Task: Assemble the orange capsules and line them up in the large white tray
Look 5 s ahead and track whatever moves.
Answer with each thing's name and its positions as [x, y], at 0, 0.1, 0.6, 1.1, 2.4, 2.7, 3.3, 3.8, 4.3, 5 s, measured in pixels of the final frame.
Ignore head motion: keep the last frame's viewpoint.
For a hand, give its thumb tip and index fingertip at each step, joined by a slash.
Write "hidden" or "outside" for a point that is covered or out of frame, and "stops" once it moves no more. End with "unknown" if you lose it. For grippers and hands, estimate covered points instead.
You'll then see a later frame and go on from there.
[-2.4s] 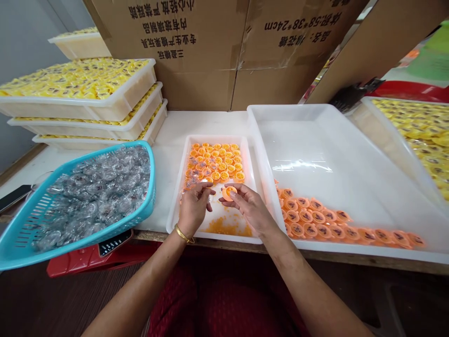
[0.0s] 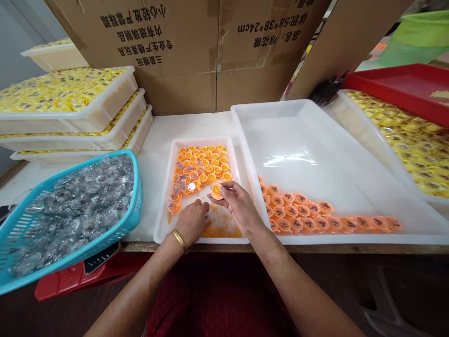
orange capsule: [217, 191] [218, 190] [219, 190] [218, 191] [218, 187] [221, 191] [281, 174] hidden hidden [269, 181]
left hand: [207, 219]/[208, 213] [207, 217]/[208, 213] [208, 200]/[207, 202] [210, 198]/[208, 195] [223, 190]/[216, 191] [220, 196]/[216, 192] [211, 202]/[210, 202] [203, 205]/[204, 207] [166, 203]/[172, 201] [169, 210]/[171, 208]
right hand: [221, 187]/[222, 187] [221, 188]/[222, 185] [220, 189]/[219, 183] [223, 188]/[220, 185] [222, 192]/[225, 189] [222, 194]/[224, 189] [281, 172]/[280, 168] [270, 175]/[266, 176] [270, 173]/[267, 173] [174, 216]/[181, 202]

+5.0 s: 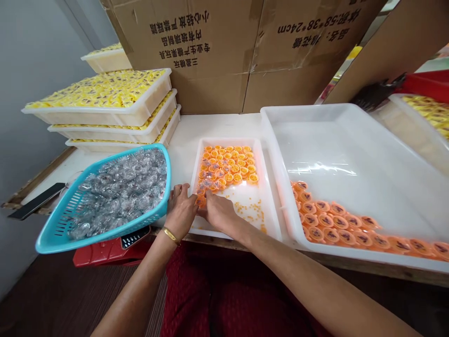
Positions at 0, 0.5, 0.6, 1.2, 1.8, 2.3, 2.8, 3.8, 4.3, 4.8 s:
orange capsule: [202, 198] [215, 204] [221, 203] [247, 198] [239, 202] [236, 205] [235, 201] [244, 198] [243, 196] [237, 199]
left hand: [195, 203]/[197, 201] [198, 200]/[198, 201] [202, 203]/[200, 207] [245, 228]/[242, 220] [231, 209]/[234, 212] [234, 199]/[242, 202] [224, 205]/[228, 200] [235, 196]/[235, 190] [240, 205]/[238, 208] [242, 199]/[243, 198]
right hand: [199, 209]/[205, 197] [217, 208]/[218, 204] [224, 208]/[224, 202] [246, 203]/[245, 197] [242, 208]/[240, 203] [236, 210]/[236, 205] [235, 207]/[236, 203] [248, 195]/[239, 189] [245, 192]/[239, 189] [243, 194]/[238, 195]

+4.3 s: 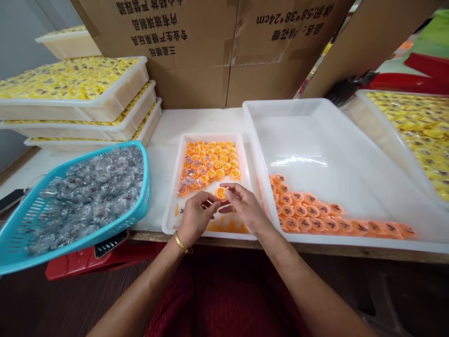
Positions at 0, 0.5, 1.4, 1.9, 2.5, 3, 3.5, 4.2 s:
left hand: [220, 202]/[218, 205] [221, 196]/[222, 195] [184, 206]/[188, 209] [179, 205]/[181, 207] [183, 215]/[188, 216] [209, 201]/[210, 190] [212, 199]/[209, 192] [208, 187]/[204, 188]

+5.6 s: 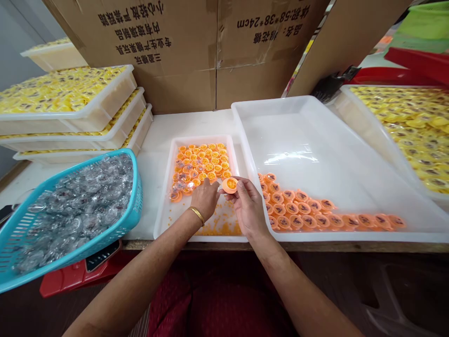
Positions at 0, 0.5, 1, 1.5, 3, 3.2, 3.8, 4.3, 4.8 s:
orange capsule: [230, 184] [233, 184] [235, 183] [237, 183] [221, 191] [216, 194] stops
left hand: [219, 190]/[217, 187] [224, 189]/[219, 185] [223, 193]/[220, 187] [228, 191]/[222, 186] [202, 198]/[199, 189] [204, 201]/[201, 191] [199, 190]/[198, 186] [194, 190]/[192, 190] [198, 188]/[197, 186]
right hand: [239, 181]/[232, 179] [242, 180]/[236, 179] [244, 179]/[238, 179] [246, 180]/[241, 178] [226, 185]/[222, 184] [221, 187]/[217, 187] [219, 189]/[215, 189] stops

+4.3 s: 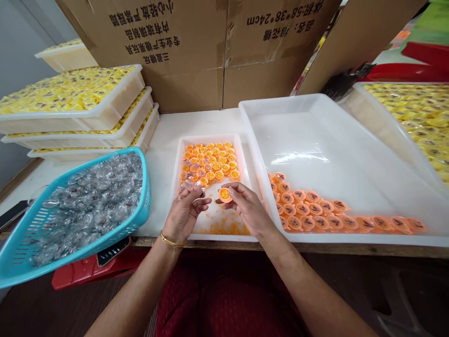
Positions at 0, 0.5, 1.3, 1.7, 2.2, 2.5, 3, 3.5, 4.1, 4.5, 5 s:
orange capsule: [225, 194] [225, 193] [225, 190] [225, 190] [225, 191] [223, 195] [295, 169] [293, 184] stops
orange capsule: hidden hidden hidden hidden hidden hidden hidden hidden hidden [205, 182] [214, 195]
left hand: [203, 189]/[201, 188] [207, 187]/[206, 185] [224, 193]/[218, 190] [226, 191]/[218, 194] [230, 191]/[220, 195] [229, 199]/[222, 194] [231, 202]/[225, 187] [227, 207]/[226, 206] [187, 193]/[190, 194] [198, 186]/[200, 187] [201, 189]/[197, 191]
right hand: [228, 188]/[223, 188] [228, 188]/[223, 188] [230, 186]/[224, 185] [225, 193]/[222, 186] [228, 192]/[224, 187] [228, 197]/[223, 191] [292, 173]/[289, 162] [295, 182]/[289, 181] [219, 191]/[216, 189] [206, 187]/[209, 187] [220, 198]/[222, 202]

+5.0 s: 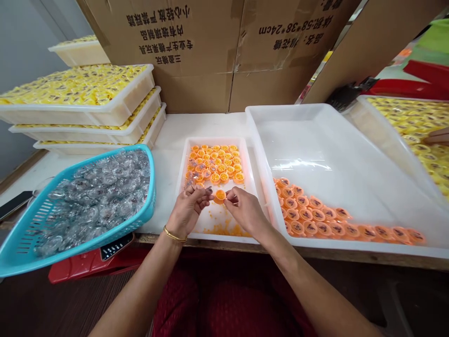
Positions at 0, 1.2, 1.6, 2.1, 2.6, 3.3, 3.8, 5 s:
orange capsule: [220, 196] [232, 199] [232, 200] [231, 201] [232, 202] [234, 200] [237, 201] [371, 201]
small clear printed lid: [209, 194] [215, 201] [215, 196] [217, 193] [232, 201] hidden hidden hidden
left hand: [208, 188]/[204, 191] [217, 194]/[212, 198] [214, 193]/[209, 196] [211, 196]/[212, 195] [232, 198]/[226, 200] [238, 199]/[228, 199] [239, 204]/[232, 197] [224, 201]/[220, 198]
right hand: [226, 199]/[227, 203] [237, 205]/[241, 207] [237, 206]/[240, 208] [237, 207]/[240, 209] [238, 208]/[240, 209] [237, 204]/[243, 206] [238, 200]/[236, 192] [368, 200]/[365, 193]

